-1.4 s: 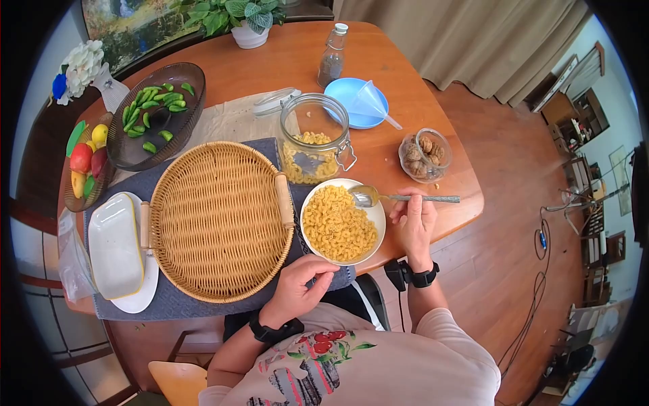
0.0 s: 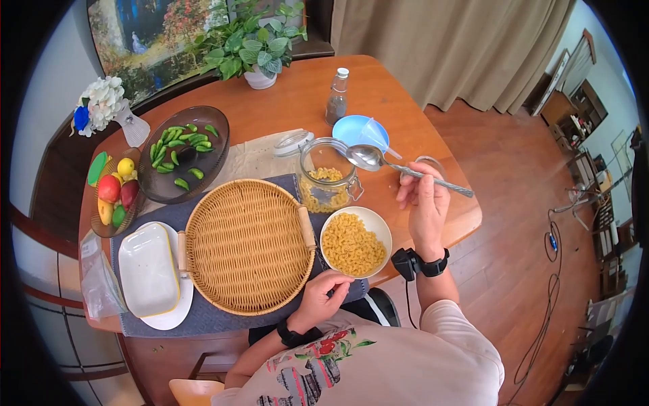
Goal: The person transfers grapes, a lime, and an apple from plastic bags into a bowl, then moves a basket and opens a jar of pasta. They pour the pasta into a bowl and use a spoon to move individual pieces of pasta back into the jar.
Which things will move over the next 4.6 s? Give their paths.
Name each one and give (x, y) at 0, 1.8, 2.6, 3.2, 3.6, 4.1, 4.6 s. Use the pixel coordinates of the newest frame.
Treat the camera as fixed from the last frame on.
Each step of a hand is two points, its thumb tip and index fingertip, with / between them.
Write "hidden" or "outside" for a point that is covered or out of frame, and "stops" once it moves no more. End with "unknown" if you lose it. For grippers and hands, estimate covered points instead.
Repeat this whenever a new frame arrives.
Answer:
metal spoon: (406, 171) (372, 109) (336, 117) (317, 122) (379, 128) (407, 183) (426, 230)
right hand: (427, 176)/(409, 165) (366, 107)/(363, 104) (329, 144)/(329, 135) (319, 136)/(325, 132) (372, 151)/(374, 150) (412, 208)/(403, 205) (450, 223)/(435, 226)

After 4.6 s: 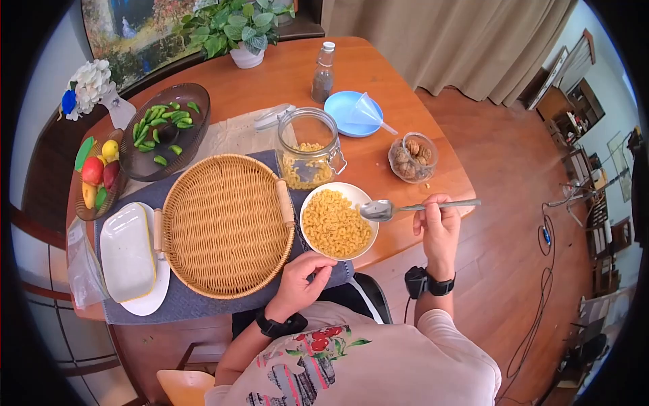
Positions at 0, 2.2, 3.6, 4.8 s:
metal spoon: (416, 207) (398, 203) (402, 191) (393, 196)
right hand: (442, 199)/(426, 203) (411, 194)/(397, 201) (417, 189)/(402, 188) (410, 186)/(395, 191)

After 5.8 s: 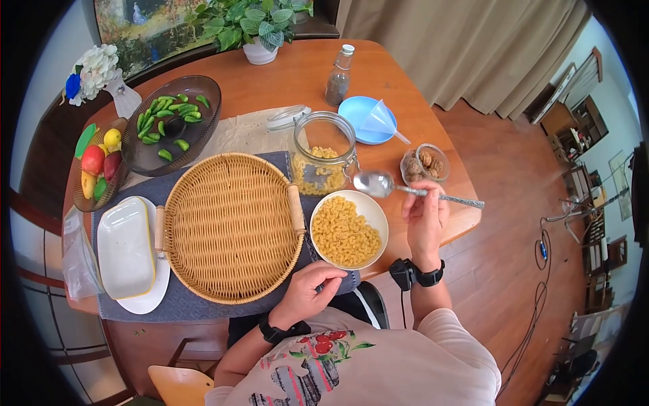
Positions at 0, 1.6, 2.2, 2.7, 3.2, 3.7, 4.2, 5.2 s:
metal spoon: (415, 191) (409, 210) (402, 164) (416, 209) (406, 212) (404, 212) (411, 211) (409, 177)
yellow macaroni piece: hidden (361, 212) (348, 132) hidden hidden hidden hidden hidden
right hand: (436, 190)/(415, 185) (426, 203)/(410, 207) (421, 172)/(402, 153) (432, 206)/(415, 203) (414, 206)/(400, 210) (418, 205)/(403, 208) (430, 204)/(413, 207) (431, 184)/(411, 172)

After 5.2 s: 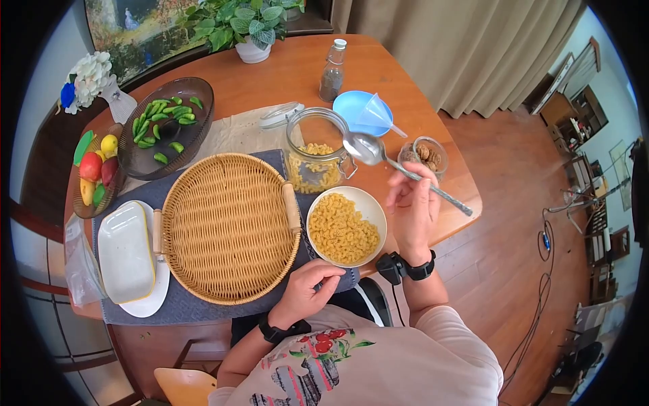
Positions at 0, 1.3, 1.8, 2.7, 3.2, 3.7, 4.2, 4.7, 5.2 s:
metal spoon: (405, 172) (401, 202) (408, 197) (415, 198) (398, 204) (405, 203) (412, 143) (377, 162) (428, 215)
yellow macaroni piece: hidden hidden hidden hidden hidden (357, 207) (354, 130) hidden hidden
right hand: (428, 178)/(406, 166) (416, 194)/(400, 200) (431, 186)/(414, 191) (430, 197)/(413, 192) (409, 200)/(394, 200) (425, 197)/(409, 198) (436, 146)/(414, 141) (380, 169)/(367, 157) (447, 215)/(428, 208)

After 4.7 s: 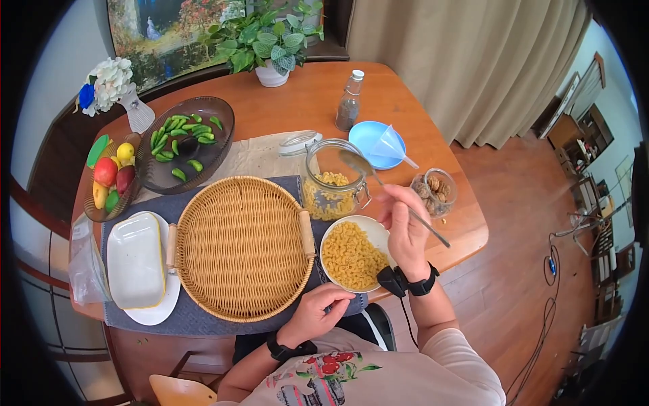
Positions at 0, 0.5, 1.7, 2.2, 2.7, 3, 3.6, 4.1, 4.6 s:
metal spoon: (391, 195) (436, 245) (419, 239) (416, 241) (418, 240) (419, 239) (420, 239) (418, 239) (423, 230)
yellow macaroni piece: hidden hidden hidden hidden hidden (372, 244) (376, 241) (374, 243) (376, 226)
right hand: (394, 201)/(383, 190) (454, 246)/(437, 239) (420, 233)/(414, 238) (421, 234)/(411, 239) (428, 233)/(416, 238) (435, 230)/(421, 236) (437, 230)/(426, 235) (434, 229)/(422, 236) (444, 222)/(429, 225)

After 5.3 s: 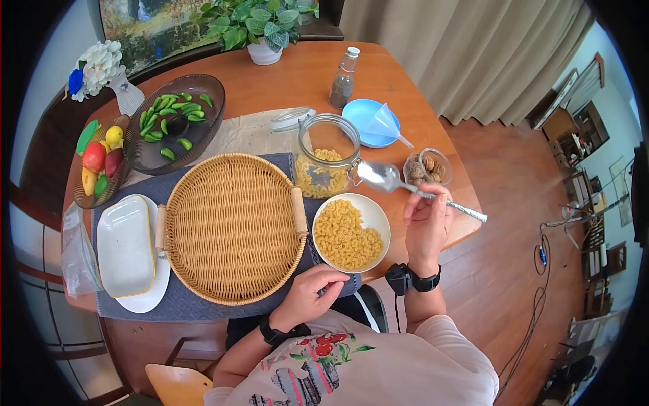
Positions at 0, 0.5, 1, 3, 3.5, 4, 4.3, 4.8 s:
metal spoon: (419, 191) (406, 218) (408, 214) (406, 215) (407, 215) (412, 216) (414, 216) (426, 198)
yellow macaroni piece: hidden hidden hidden hidden hidden (365, 221) (365, 218) (372, 200)
right hand: (442, 194)/(421, 186) (411, 214)/(398, 215) (425, 207)/(408, 209) (414, 209)/(401, 212) (414, 208)/(401, 213) (423, 207)/(410, 212) (425, 207)/(412, 212) (445, 190)/(429, 194)

